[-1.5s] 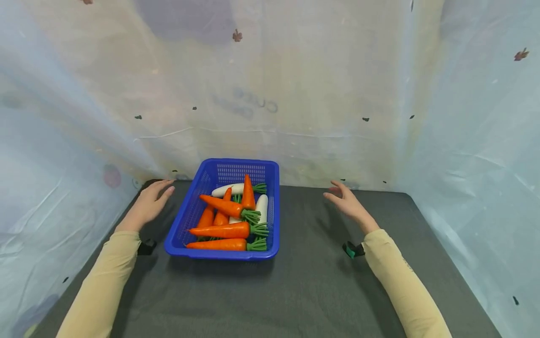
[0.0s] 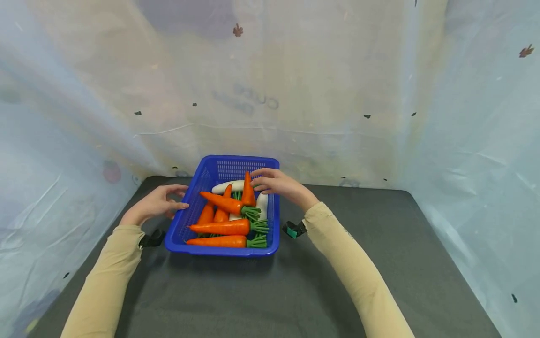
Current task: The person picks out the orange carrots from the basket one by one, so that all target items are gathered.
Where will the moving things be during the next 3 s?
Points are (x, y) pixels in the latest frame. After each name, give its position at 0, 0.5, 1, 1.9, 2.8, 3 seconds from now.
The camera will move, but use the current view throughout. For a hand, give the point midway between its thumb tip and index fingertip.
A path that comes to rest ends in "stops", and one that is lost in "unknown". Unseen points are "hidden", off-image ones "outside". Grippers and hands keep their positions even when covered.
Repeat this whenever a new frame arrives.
right hand: (248, 178) (233, 186) (228, 194) (228, 206) stops

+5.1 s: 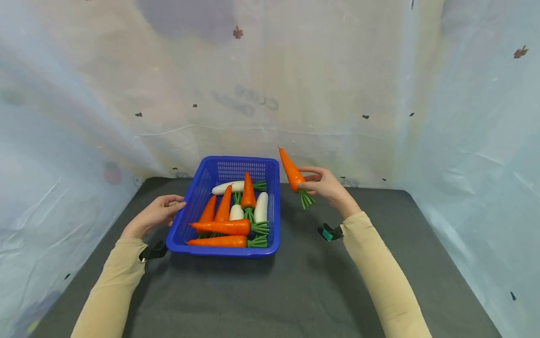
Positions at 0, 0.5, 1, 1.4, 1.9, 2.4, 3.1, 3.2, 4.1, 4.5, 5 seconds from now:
orange carrot with green stem: (294, 177) (309, 206) stops
right hand: (294, 178) (309, 203) (307, 211) (305, 210) (306, 210) (313, 208) (285, 172) (277, 171) (228, 204) (224, 211) (223, 219)

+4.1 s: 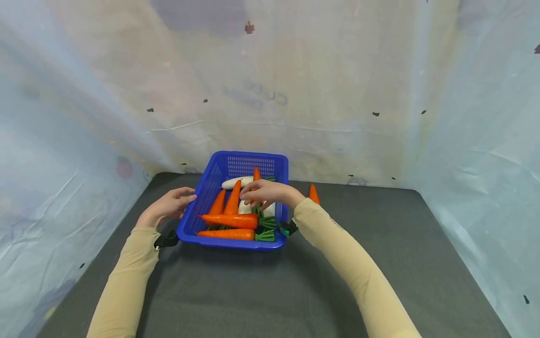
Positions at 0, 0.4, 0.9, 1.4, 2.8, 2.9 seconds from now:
orange carrot with green stem: (238, 221) (238, 221) (238, 221) (238, 221) (241, 196) (245, 192)
right hand: (237, 198) (233, 205) (232, 212) (236, 217) (243, 197) (245, 192)

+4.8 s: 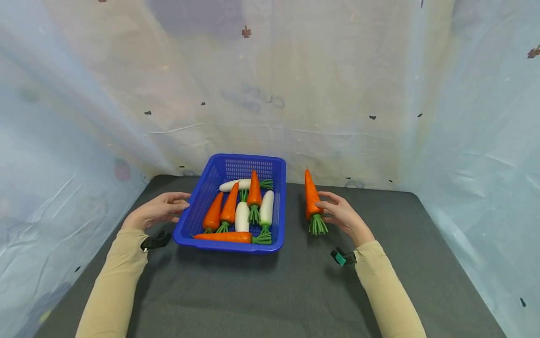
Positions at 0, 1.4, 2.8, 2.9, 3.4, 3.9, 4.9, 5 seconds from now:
orange carrot with green stem: (313, 201) (326, 209) stops
right hand: (314, 198) (328, 209) (341, 207) (342, 201) (316, 181) (276, 180) (233, 210) (232, 213)

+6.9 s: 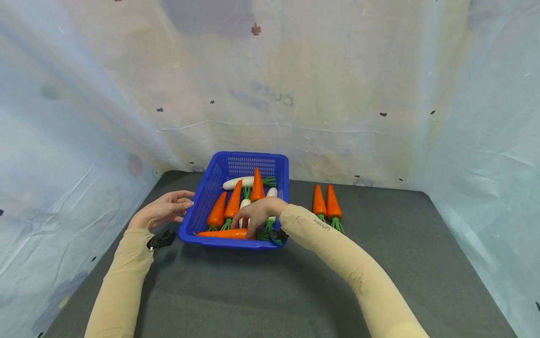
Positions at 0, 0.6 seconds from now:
orange carrot with green stem: (236, 234) (235, 203)
right hand: (235, 234) (235, 203)

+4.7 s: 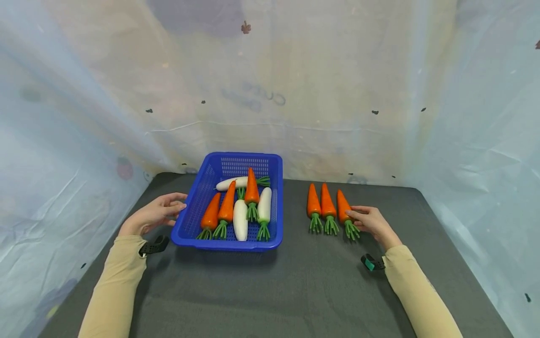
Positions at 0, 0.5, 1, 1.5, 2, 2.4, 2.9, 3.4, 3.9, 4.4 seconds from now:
right hand: (346, 210) (345, 207) (351, 202) (338, 179) (301, 167) (271, 172) (247, 185) (239, 188) (244, 183) (248, 180)

